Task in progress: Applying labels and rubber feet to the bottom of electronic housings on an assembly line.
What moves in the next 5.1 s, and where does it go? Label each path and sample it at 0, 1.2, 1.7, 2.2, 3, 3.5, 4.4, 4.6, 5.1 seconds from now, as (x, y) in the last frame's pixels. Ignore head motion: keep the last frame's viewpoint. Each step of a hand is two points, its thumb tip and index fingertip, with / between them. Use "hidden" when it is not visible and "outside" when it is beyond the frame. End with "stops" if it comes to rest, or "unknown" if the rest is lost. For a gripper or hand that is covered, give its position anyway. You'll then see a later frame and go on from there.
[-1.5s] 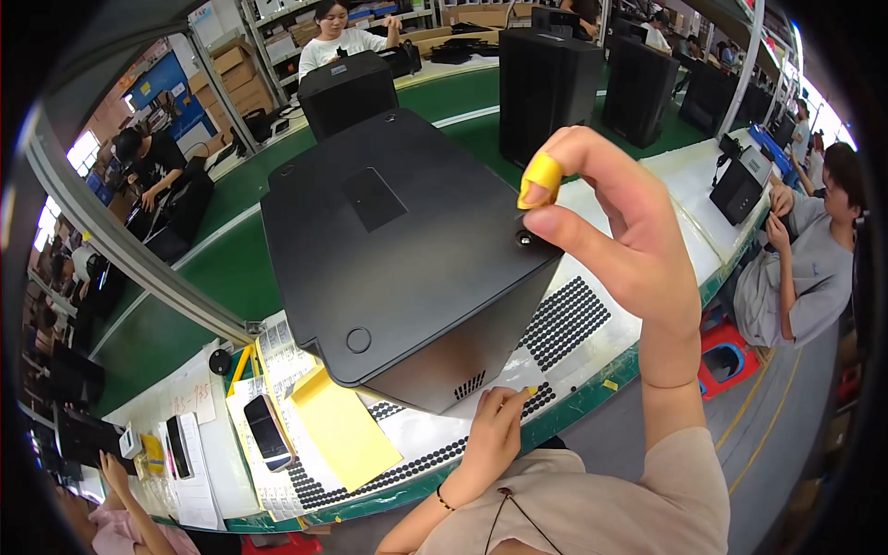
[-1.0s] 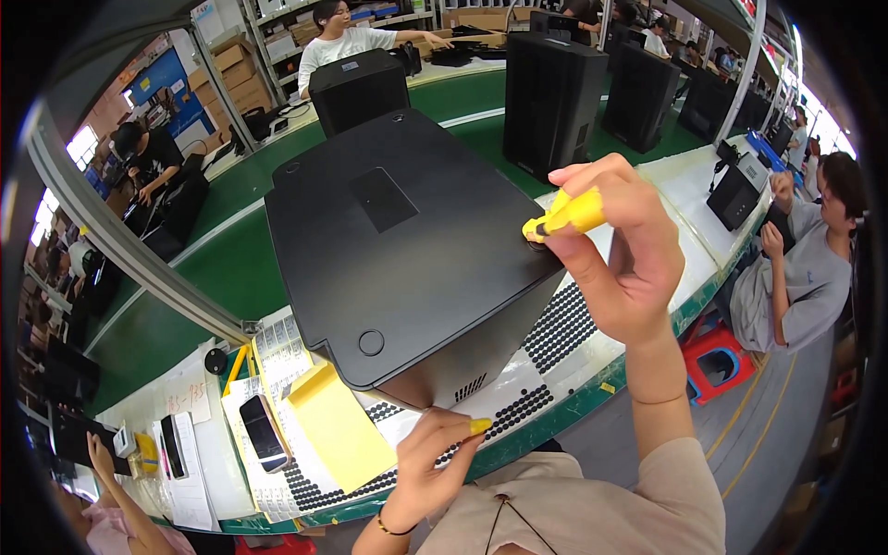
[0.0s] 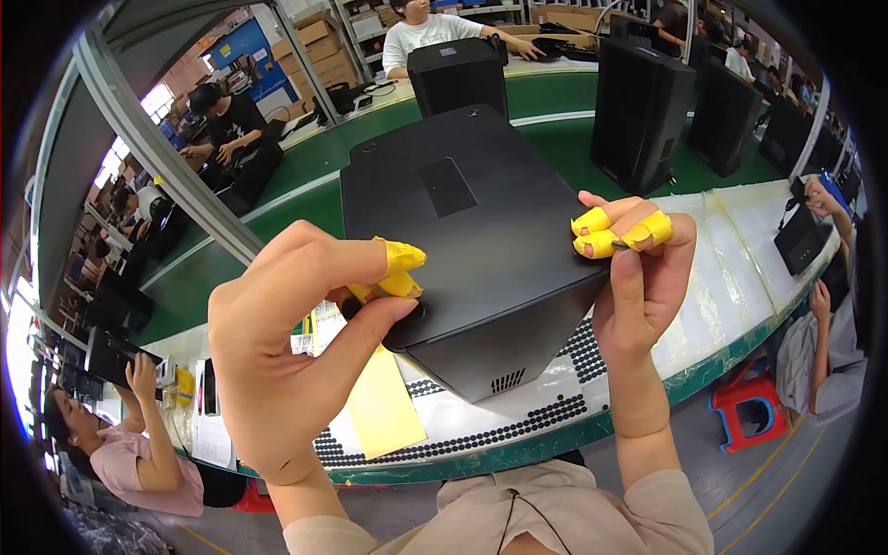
black electronic housing: (469, 253) (469, 253) (469, 253) (469, 253) (469, 253) (479, 247) (489, 254) stops
silver printed label: hidden hidden hidden (319, 352) (319, 352) hidden hidden hidden (339, 354)
round black rubber foot: (620, 244) hidden hidden (624, 252) (627, 260) (496, 104) hidden hidden hidden
round black rubber foot: hidden hidden hidden (368, 144) (392, 157) hidden hidden hidden hidden
left hand: (387, 312)/(386, 266) (434, 375)/(420, 345) (350, 167)/(317, 129) (360, 147)/(343, 111) (373, 157)/(370, 101) (376, 135)/(390, 123) (372, 134)/(393, 129) (332, 154)/(347, 150) (345, 358)/(329, 347)
right hand: (617, 254)/(636, 242) (669, 214)/(656, 182) (662, 220)/(652, 185) (619, 261)/(634, 249) (619, 267)/(636, 259) (505, 104)/(502, 102) (506, 130)/(500, 121) (565, 131)/(541, 108) (676, 346)/(680, 324)

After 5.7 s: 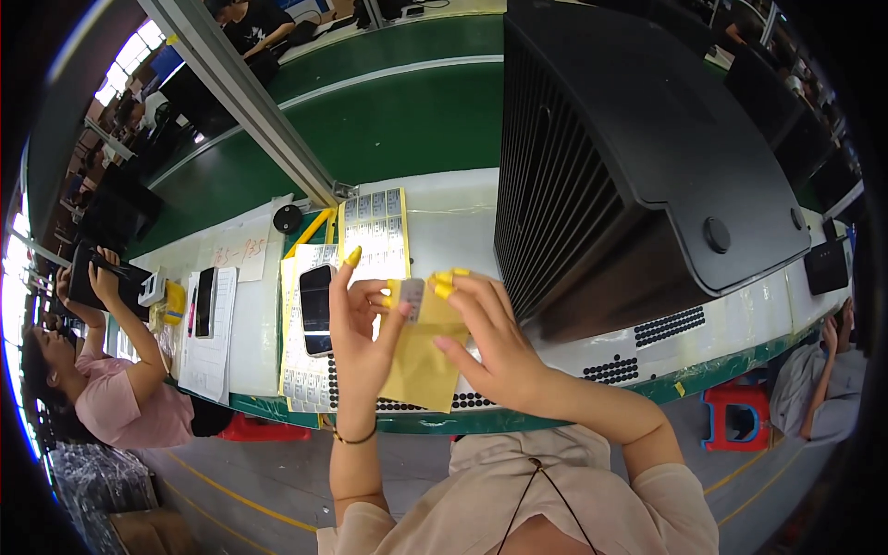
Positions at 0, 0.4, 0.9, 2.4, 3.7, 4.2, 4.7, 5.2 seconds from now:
black electronic housing: (631, 187) (631, 187) (631, 187) (631, 187) (663, 301) (659, 318) stops
silver printed label: (411, 300) (428, 333) (408, 315) (538, 461) (732, 147) (697, 319) (678, 328) (663, 328)
left hand: (407, 307)/(357, 256) (425, 333)/(377, 292) (402, 321)/(366, 290) (407, 264)/(375, 227) (666, 535)/(673, 553) (648, 550)/outside outside outside
right hand: (444, 343)/(442, 308) (440, 321)/(429, 306) (431, 327)/(425, 314) (563, 468)/(570, 492) unknown

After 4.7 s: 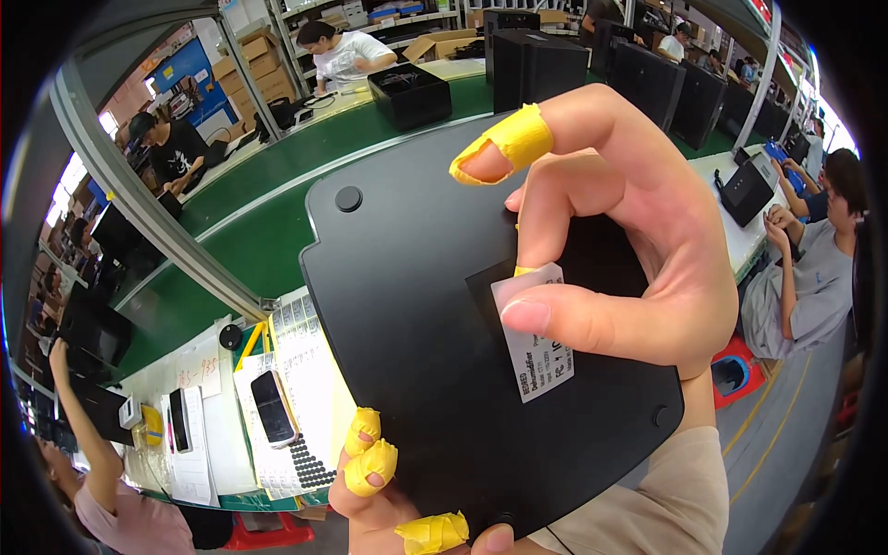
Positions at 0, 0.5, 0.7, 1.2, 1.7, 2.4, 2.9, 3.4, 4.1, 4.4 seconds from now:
black electronic housing: (483, 337) (474, 338) (481, 337) (472, 340) (455, 240) (292, 180) (351, 136) (348, 137) (355, 136) (357, 143)
silver printed label: (534, 334) (529, 340) (532, 340) (521, 349) (330, 73) stops
left hand: (519, 537)/(439, 533) (519, 538)/(441, 536) (520, 540)/(443, 539) (494, 536)/(426, 530) (467, 418)/(400, 413) (411, 276)/(421, 248) (445, 300)/(456, 278) (474, 327)/(485, 307) (500, 391)/(511, 372) (554, 427)/(569, 407)
right hand: (527, 312)/(494, 164) (516, 318)/(470, 183) (527, 317)/(482, 187) (479, 207)/(419, 130) (615, 196)/(563, 158) (292, 204)/(327, 101) (329, 127)/(351, 90) (331, 124)/(348, 96) (354, 74)/(359, 68) (392, 132)/(408, 111)

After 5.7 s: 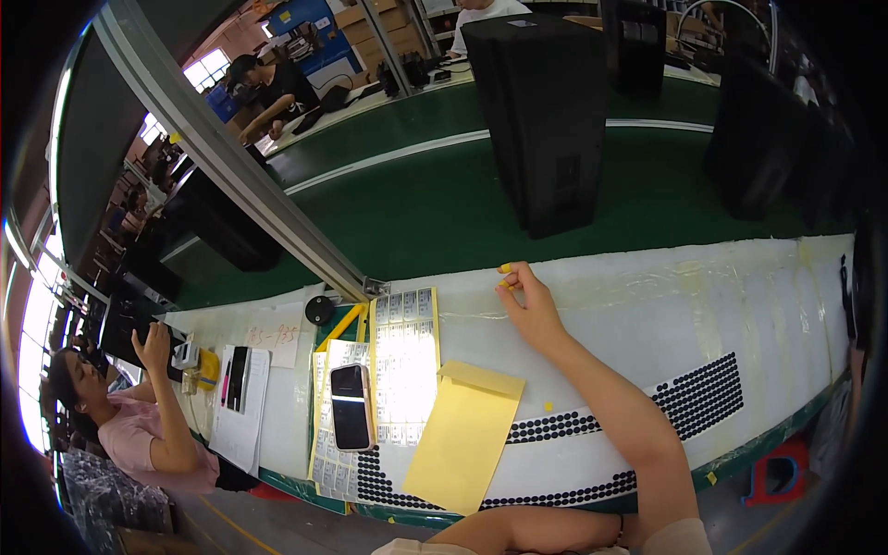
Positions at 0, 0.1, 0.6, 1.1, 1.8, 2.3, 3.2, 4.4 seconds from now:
left hand: (655, 513)/(671, 512) (656, 514)/(671, 514) (649, 513)/(663, 516) (636, 515)/(649, 514) (635, 518)/(647, 517) (639, 519)/(651, 519) (644, 521)/(657, 522) (648, 516)/(662, 520)
right hand: (501, 292)/(503, 277) (497, 295)/(499, 280) (492, 305)/(493, 290) (487, 314)/(486, 304) stops

